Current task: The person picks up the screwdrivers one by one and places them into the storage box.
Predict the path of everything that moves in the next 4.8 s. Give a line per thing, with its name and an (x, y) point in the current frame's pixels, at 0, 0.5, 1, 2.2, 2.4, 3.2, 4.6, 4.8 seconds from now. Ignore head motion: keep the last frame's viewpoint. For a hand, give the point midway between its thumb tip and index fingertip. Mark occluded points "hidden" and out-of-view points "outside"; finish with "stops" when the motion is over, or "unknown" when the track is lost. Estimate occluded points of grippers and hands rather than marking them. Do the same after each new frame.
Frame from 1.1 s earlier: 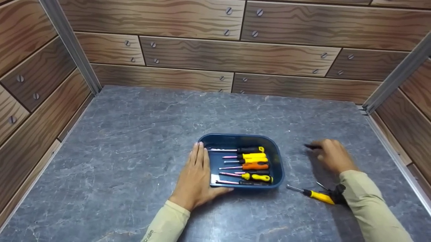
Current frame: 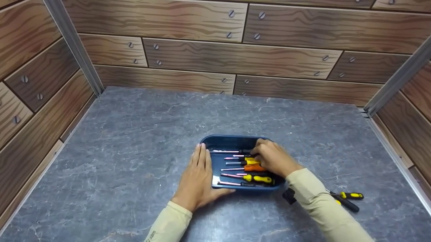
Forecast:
black and yellow screwdriver: (348, 195) (348, 195) hidden (347, 193) (342, 180) (262, 150) (254, 159) (254, 159)
right hand: (259, 157) (260, 158) (290, 144) (352, 197) (348, 184) (270, 154) (266, 163) (266, 163)

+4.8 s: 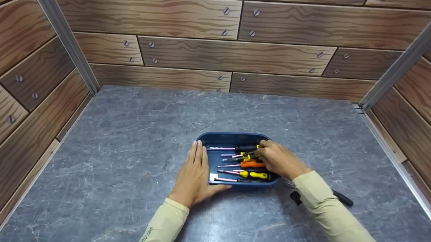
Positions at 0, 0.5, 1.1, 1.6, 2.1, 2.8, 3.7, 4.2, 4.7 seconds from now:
black-handled screwdriver: (339, 196) (339, 196) (339, 196) (338, 194) (305, 161) (247, 167) stops
yellow-handled screwdriver: (290, 185) (290, 185) (290, 185) (290, 185) (290, 185) (290, 185) (290, 185) (290, 185) (317, 193)
right hand: (263, 159) (286, 148) (333, 187) (341, 197) (307, 166) (263, 168) (264, 169) (290, 158) (315, 187)

